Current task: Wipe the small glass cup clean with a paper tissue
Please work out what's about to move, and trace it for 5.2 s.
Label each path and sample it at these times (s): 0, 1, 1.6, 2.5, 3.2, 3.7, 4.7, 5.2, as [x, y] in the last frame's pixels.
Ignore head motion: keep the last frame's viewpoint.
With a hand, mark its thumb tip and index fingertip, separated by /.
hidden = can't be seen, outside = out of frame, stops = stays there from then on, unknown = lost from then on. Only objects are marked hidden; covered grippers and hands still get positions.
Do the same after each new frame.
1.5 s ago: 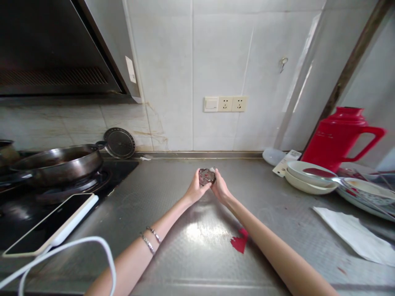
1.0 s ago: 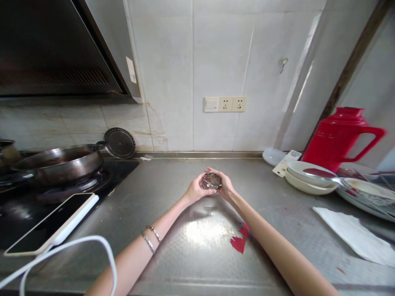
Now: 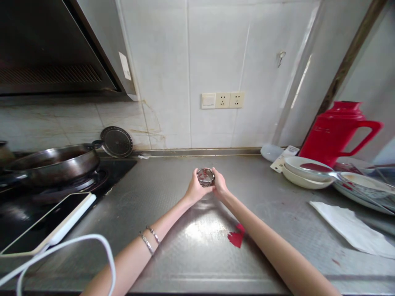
left hand: [215, 188]/[200, 169] [210, 182]/[201, 174] [214, 192]/[210, 174] [209, 181]/[202, 168] [215, 185]/[206, 171] [213, 184]/[199, 166] [211, 184]/[199, 167] [214, 190]/[209, 174]

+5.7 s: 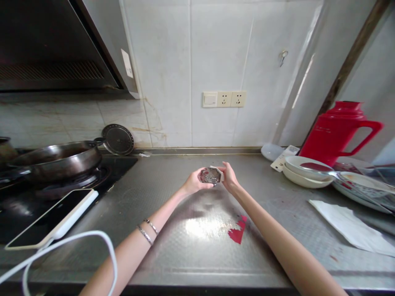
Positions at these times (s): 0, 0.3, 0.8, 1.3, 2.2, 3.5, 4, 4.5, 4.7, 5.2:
small white paper tissue: [221, 173] [216, 168] [215, 168] hidden hidden [210, 167] [214, 167] [211, 167] [213, 168] [215, 167]
left hand: [215, 188]/[212, 171] [215, 190]/[214, 173] [215, 186]/[208, 170] [215, 185]/[202, 169] [213, 183]/[202, 170] [212, 181]/[199, 166] [216, 186]/[209, 169] [213, 182]/[201, 167] [214, 185]/[202, 166] [215, 187]/[211, 171]
right hand: [222, 162]/[213, 167] [218, 163]/[211, 169] [216, 165]/[208, 166] [214, 168]/[208, 167] [212, 166]/[207, 171] [212, 164]/[204, 167] [219, 160]/[208, 166] [214, 164]/[206, 168] [215, 165]/[208, 169] [220, 162]/[209, 168]

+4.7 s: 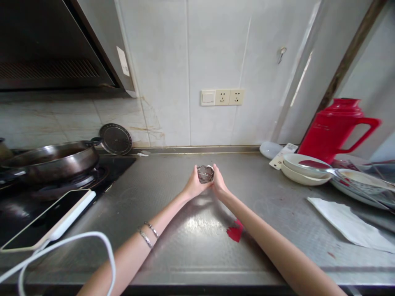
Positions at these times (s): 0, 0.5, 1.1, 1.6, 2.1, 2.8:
left hand: [213, 184]/[200, 165] [214, 186]/[210, 169] [211, 181]/[202, 167] [214, 186]/[207, 170] [212, 181]/[199, 167] [213, 185]/[207, 169]

